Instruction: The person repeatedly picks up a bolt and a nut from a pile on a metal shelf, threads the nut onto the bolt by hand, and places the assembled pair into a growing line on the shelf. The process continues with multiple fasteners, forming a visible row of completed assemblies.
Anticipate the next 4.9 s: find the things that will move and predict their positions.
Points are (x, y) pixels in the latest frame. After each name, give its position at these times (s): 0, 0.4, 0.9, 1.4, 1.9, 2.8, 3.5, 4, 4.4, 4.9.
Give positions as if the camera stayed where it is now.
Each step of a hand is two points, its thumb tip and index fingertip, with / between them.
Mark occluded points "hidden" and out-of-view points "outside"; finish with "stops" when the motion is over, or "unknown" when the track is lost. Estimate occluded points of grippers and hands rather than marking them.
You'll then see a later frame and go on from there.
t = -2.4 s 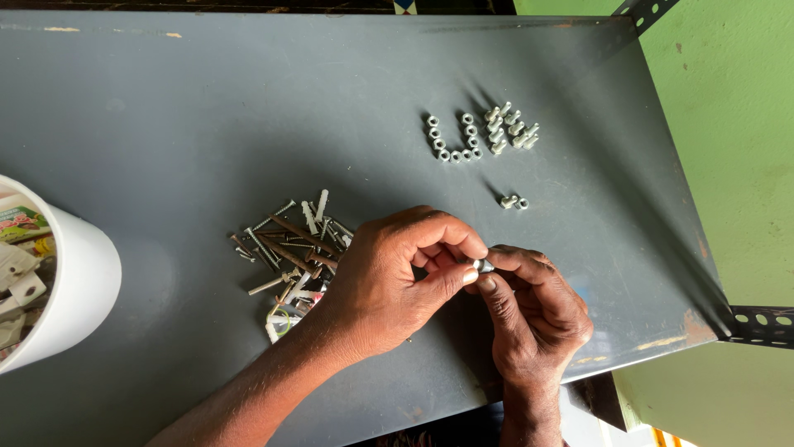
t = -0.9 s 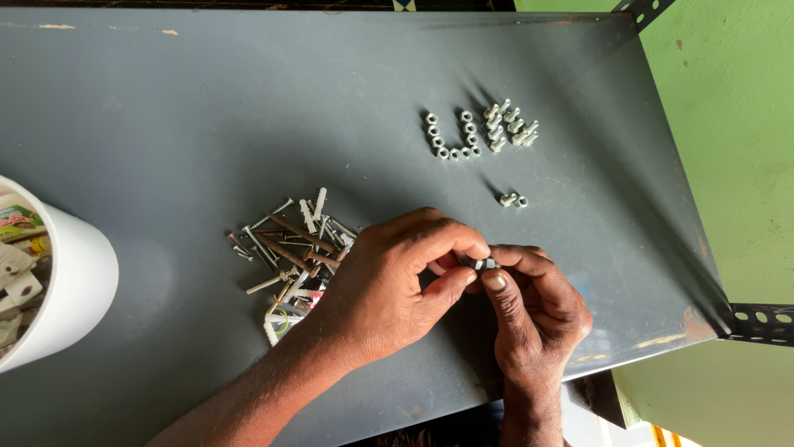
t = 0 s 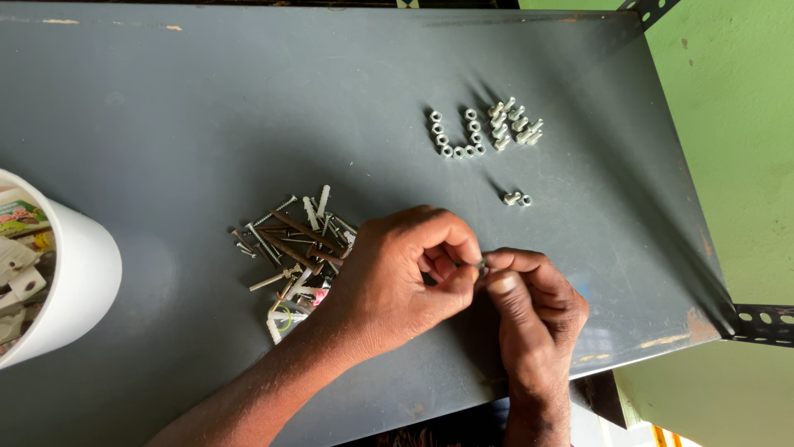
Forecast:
short silver bolt: (480, 267) (486, 263) (483, 261) (480, 267) (480, 258) (483, 262) (482, 271) (482, 277) (476, 272) (490, 255)
left hand: (474, 271)/(466, 260) (480, 264)/(470, 260) (478, 266)/(481, 255) (475, 267)/(487, 254) (476, 269)/(474, 251) (481, 264)/(478, 255) (479, 275)/(479, 257) (470, 274)/(475, 261) (468, 269)/(469, 256) (395, 182)/(403, 169)
right hand: (502, 273)/(491, 261) (483, 277)/(498, 256) (482, 277)/(495, 256) (497, 268)/(488, 261) (514, 277)/(503, 253) (482, 273)/(497, 254) (496, 269)/(491, 265) (499, 268)/(486, 274) (500, 271)/(481, 268) (489, 262)/(496, 244)

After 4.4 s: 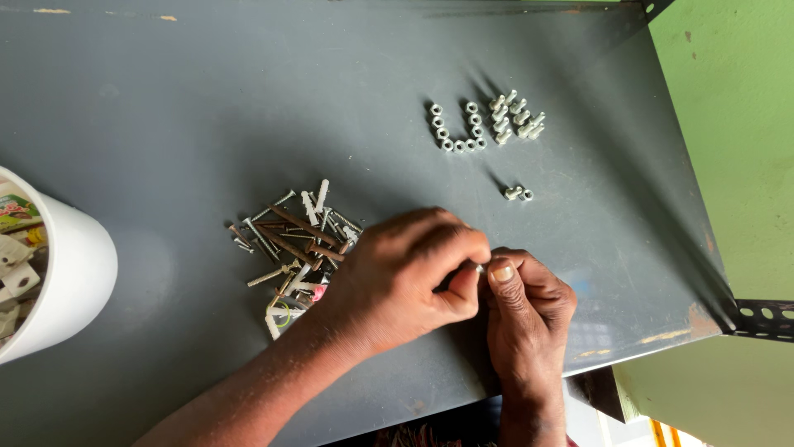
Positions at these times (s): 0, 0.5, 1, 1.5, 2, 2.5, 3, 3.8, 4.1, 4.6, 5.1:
short silver bolt: (480, 267) (494, 248) (460, 223) (452, 219) (455, 222) (455, 222) (455, 222) hidden hidden hidden hidden
silver hex nut: (484, 268) (494, 248) (460, 223) (452, 219) (455, 222) (455, 222) (455, 222) hidden hidden hidden hidden
short silver bolt: (514, 192) (514, 192) (514, 192) (514, 192) (514, 192) (514, 192) (513, 193) (441, 237) (455, 238) (451, 231) (451, 228)
silver hex nut: (527, 195) (527, 195) (527, 195) (527, 195) (527, 195) (533, 198) (512, 198) (470, 197) (476, 210) (464, 228) (467, 235)
left hand: (472, 264)/(474, 251) (398, 173)/(406, 160) (416, 243)/(399, 228) (403, 223)/(399, 230) (407, 233)/(391, 219) (384, 203)/(390, 206) (385, 202)/(388, 206) (458, 261)/(437, 223) (456, 254)/(440, 230) (448, 248)/(449, 218) (439, 239)/(448, 213)
right hand: (504, 265)/(484, 262) (492, 256)/(500, 238) (464, 227)/(469, 204) (456, 229)/(460, 201) (522, 232)/(530, 199) (532, 209)/(538, 183) (517, 194)/(519, 175) (480, 216)/(477, 192) (490, 221)/(485, 199) (459, 240)/(472, 217) (465, 252)/(478, 224)

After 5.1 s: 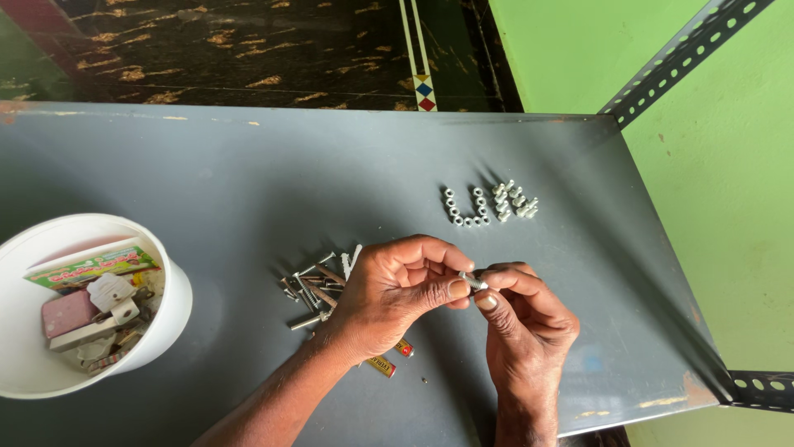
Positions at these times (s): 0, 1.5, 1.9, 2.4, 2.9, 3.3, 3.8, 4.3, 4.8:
short silver bolt: (469, 278) (476, 275) (476, 276) (474, 276) (474, 278) (474, 279) (474, 286) (482, 292) (466, 267)
silver hex nut: (481, 286) (489, 279) (488, 281) (486, 282) (484, 282) (487, 279) (486, 286) (491, 293) (476, 268)
left hand: (460, 285)/(467, 267) (463, 279)/(467, 261) (465, 281)/(469, 262) (470, 284)/(469, 265) (469, 285)/(468, 265) (471, 289)/(471, 265) (475, 289)/(477, 273) (473, 289)/(479, 282) (465, 274)/(463, 253)
right hand: (480, 298)/(489, 276) (489, 290)/(499, 275) (482, 292)/(496, 274) (481, 290)/(493, 273) (480, 290)/(490, 274) (483, 288)/(492, 269) (500, 275)/(481, 281) (510, 267)/(480, 299) (538, 272)/(499, 261)

